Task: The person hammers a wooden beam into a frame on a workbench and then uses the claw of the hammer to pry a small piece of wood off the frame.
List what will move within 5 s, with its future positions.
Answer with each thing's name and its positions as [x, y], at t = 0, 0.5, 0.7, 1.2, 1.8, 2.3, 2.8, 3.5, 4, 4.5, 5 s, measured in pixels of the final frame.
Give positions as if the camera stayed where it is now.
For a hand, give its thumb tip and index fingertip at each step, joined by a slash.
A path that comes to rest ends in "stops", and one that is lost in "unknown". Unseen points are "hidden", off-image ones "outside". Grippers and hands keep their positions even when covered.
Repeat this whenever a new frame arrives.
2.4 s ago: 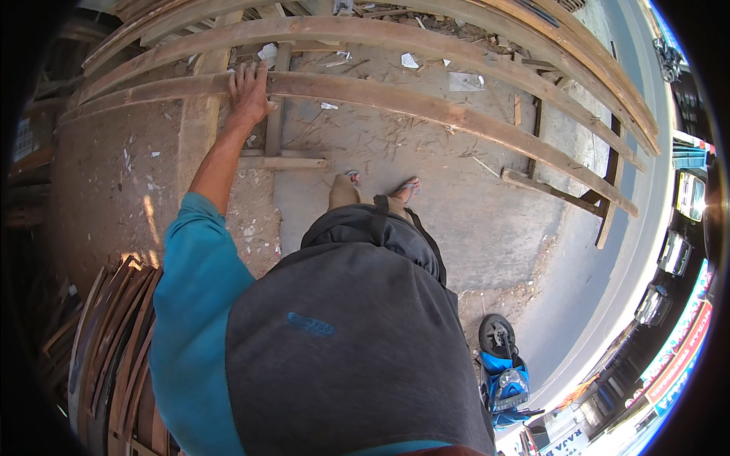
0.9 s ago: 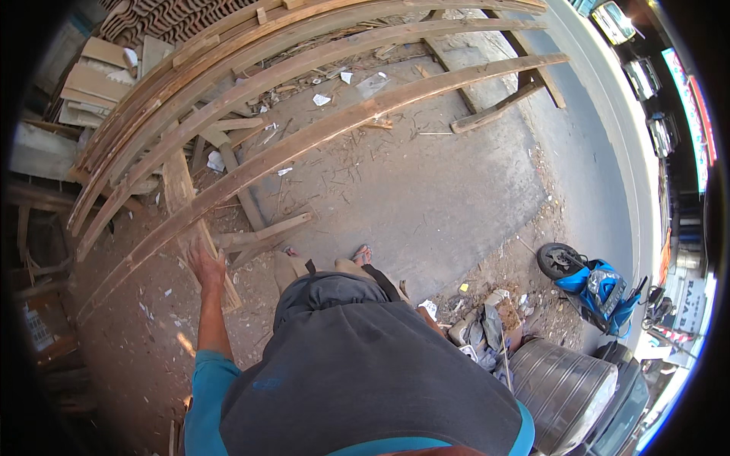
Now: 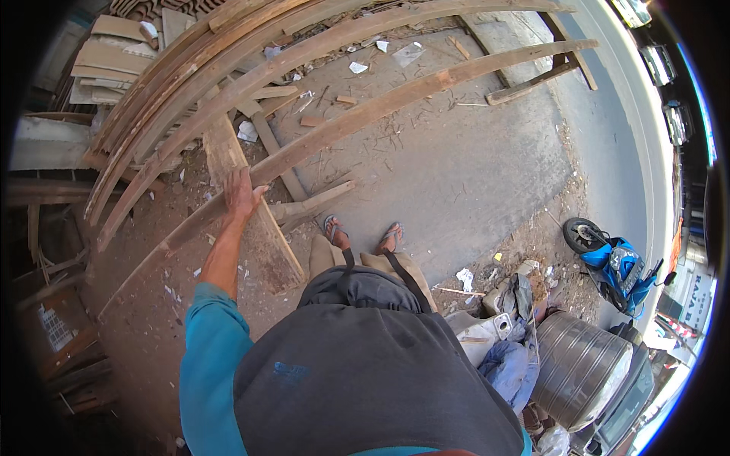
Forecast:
long wooden beam: [325, 133] [323, 175] [326, 172] [337, 167] [377, 151] [397, 133] [380, 140] [371, 149] [368, 152] stops
claw hammer: [442, 266] [433, 269] [430, 270] [424, 273] [430, 273] [450, 205] [357, 200] [374, 199] [418, 172] [373, 204] [432, 146]
left hand: [263, 188]/[246, 168] [286, 220]/[273, 191] [285, 216]/[272, 185] [286, 212]/[281, 176] [330, 193]/[326, 158] [329, 189]/[323, 157] [321, 191]/[317, 163] [329, 186]/[322, 162] [333, 188]/[324, 163] stops
right hand: [423, 300]/[427, 306] [431, 284]/[434, 291] [429, 283]/[432, 290] [424, 289]/[428, 298] [424, 277]/[428, 289] [444, 226]/[451, 235] [390, 216]/[396, 210] [380, 218]/[395, 213] [411, 190]/[423, 198] [393, 211]/[406, 200] [411, 186]/[416, 176]

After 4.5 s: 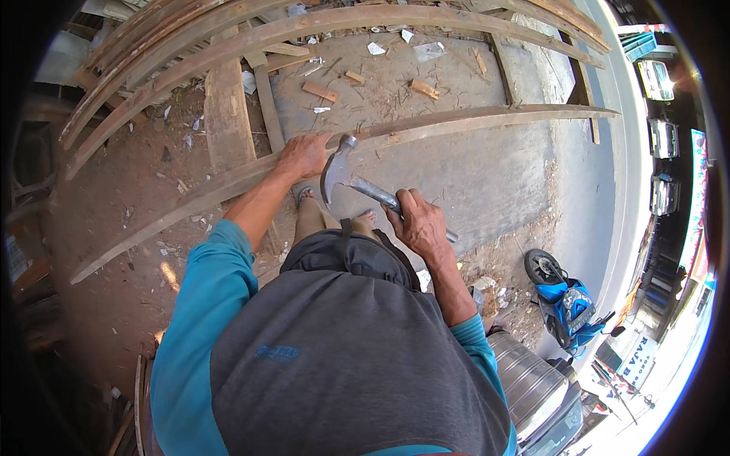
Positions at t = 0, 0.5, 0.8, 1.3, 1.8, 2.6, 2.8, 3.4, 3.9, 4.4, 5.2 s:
claw hammer: [372, 192] [459, 155] [423, 167] [427, 183] [546, 253] [423, 187] [425, 205] [436, 137] [406, 154] [396, 170] [500, 130]
right hand: [390, 204]/[405, 196] [430, 188]/[431, 178] [418, 184]/[430, 196] [422, 192]/[431, 204] [496, 230]/[491, 188] [414, 200]/[422, 209] [421, 222]/[425, 233] [429, 181]/[428, 179] [402, 182]/[408, 196] [400, 192]/[413, 198] [459, 176]/[443, 169]

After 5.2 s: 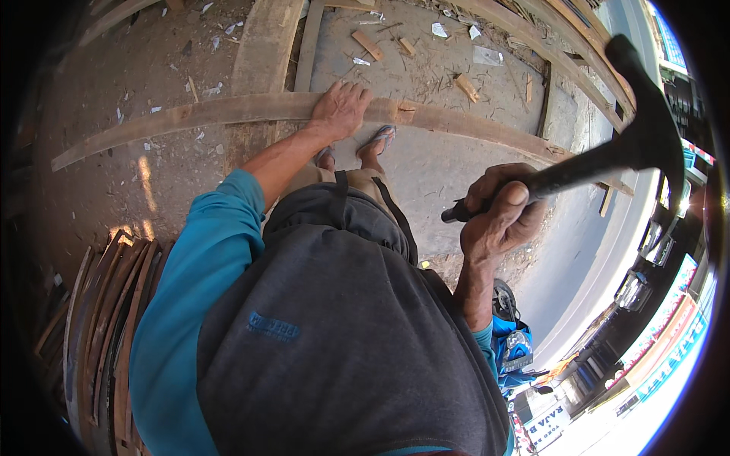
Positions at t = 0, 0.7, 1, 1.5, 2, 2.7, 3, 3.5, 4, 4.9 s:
claw hammer: [576, 171] [500, 232] [483, 160] [447, 147] [415, 152] [458, 148] [487, 162] [501, 176] [463, 112] [467, 112]
left hand: [357, 109]/[363, 99] [358, 109]/[364, 98] [355, 110]/[363, 97] [355, 115]/[362, 97] [356, 116]/[361, 97] [353, 123]/[363, 95] [355, 120]/[363, 98] [373, 127]/[367, 93] [398, 118]/[381, 102] [406, 112]/[382, 109]
right hand: [522, 194]/[499, 176] [452, 217]/[454, 200] [450, 185]/[443, 190] [422, 175]/[421, 186] [400, 176]/[406, 189] [445, 174]/[456, 152] [493, 174]/[485, 150] [545, 167]/[535, 174] [497, 63]/[495, 84] [485, 70]/[479, 89]

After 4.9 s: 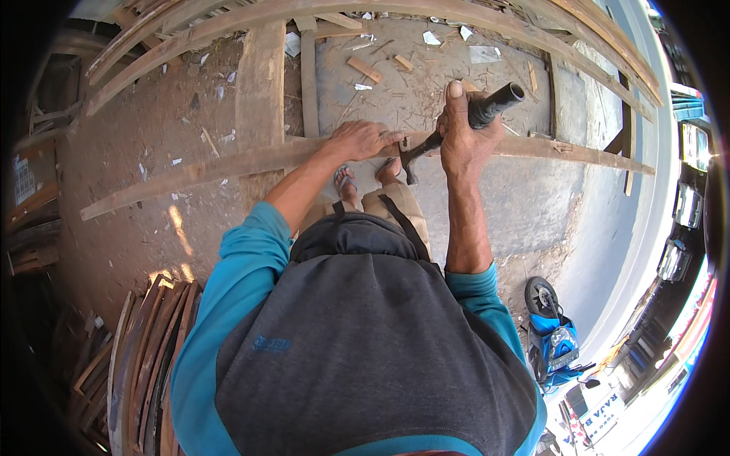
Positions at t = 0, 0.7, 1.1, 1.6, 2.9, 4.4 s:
claw hammer: [445, 135] [330, 121] [331, 137] [465, 136] [424, 183] [425, 182]
left hand: [401, 138]/[381, 138] [393, 141]/[384, 140] [386, 139]/[376, 138] [392, 132]/[385, 125] [346, 161]/[337, 136] [347, 163]/[342, 132]
right hand: [452, 87]/[454, 106] [328, 118]/[343, 110] [300, 128]/[308, 121] [464, 132]/[442, 115] [420, 215]/[433, 214] [416, 212]/[429, 219]

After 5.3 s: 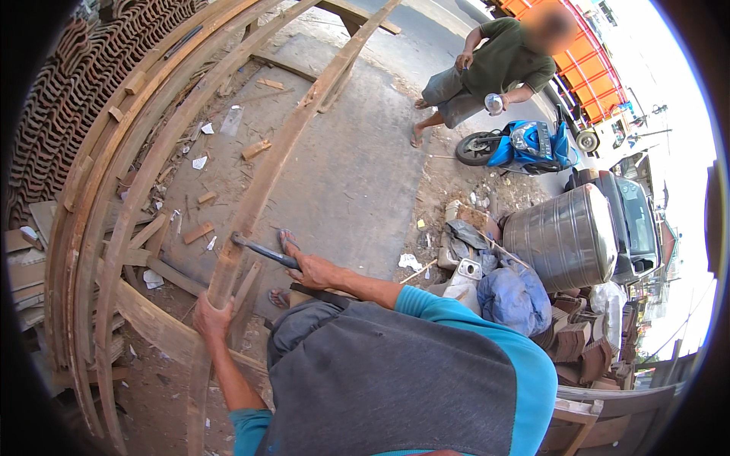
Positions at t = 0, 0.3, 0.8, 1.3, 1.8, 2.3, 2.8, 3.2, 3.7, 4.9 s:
long wooden beam: [243, 228] [242, 229] [243, 228] [238, 233] [235, 246] [232, 251] [230, 259] [224, 283] stops
claw hammer: [271, 254] [268, 253] [268, 254] [266, 255] [276, 249] [270, 249] [278, 219] [268, 202] [269, 214] [262, 231]
left hand: [230, 300]/[207, 294] [231, 299]/[207, 295] [230, 301]/[207, 296] [230, 301]/[206, 297] [233, 300]/[210, 295] [237, 296]/[212, 292] [237, 284]/[207, 279] [248, 313]/[239, 317] [305, 343]/[302, 352] [325, 369]/[329, 371]
right hand: [290, 268]/[287, 234] [290, 271]/[291, 237] [287, 269]/[294, 256] [287, 276]/[295, 265] [292, 268]/[301, 261] [292, 262]/[302, 253] [293, 238]/[307, 233] [285, 218]/[296, 211] [289, 229]/[297, 222] [268, 255]/[282, 254]

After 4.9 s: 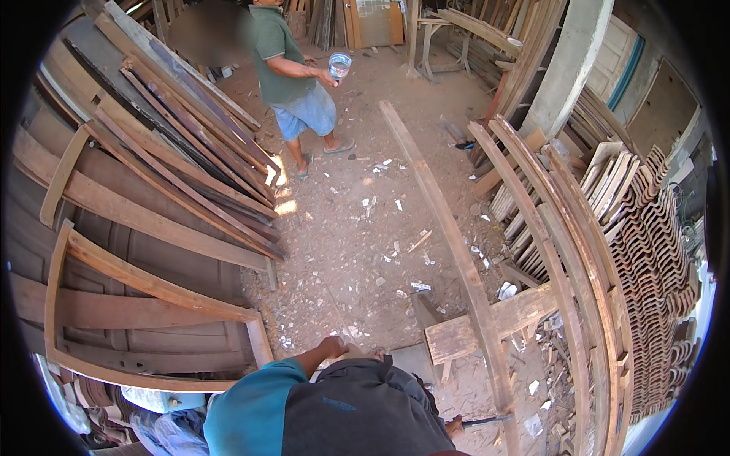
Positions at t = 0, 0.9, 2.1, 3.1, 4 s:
left hand: [349, 352]/[339, 347] [356, 346]/[347, 345] [423, 362]/[433, 330] [414, 361]/[431, 330] [380, 332]/[378, 313]

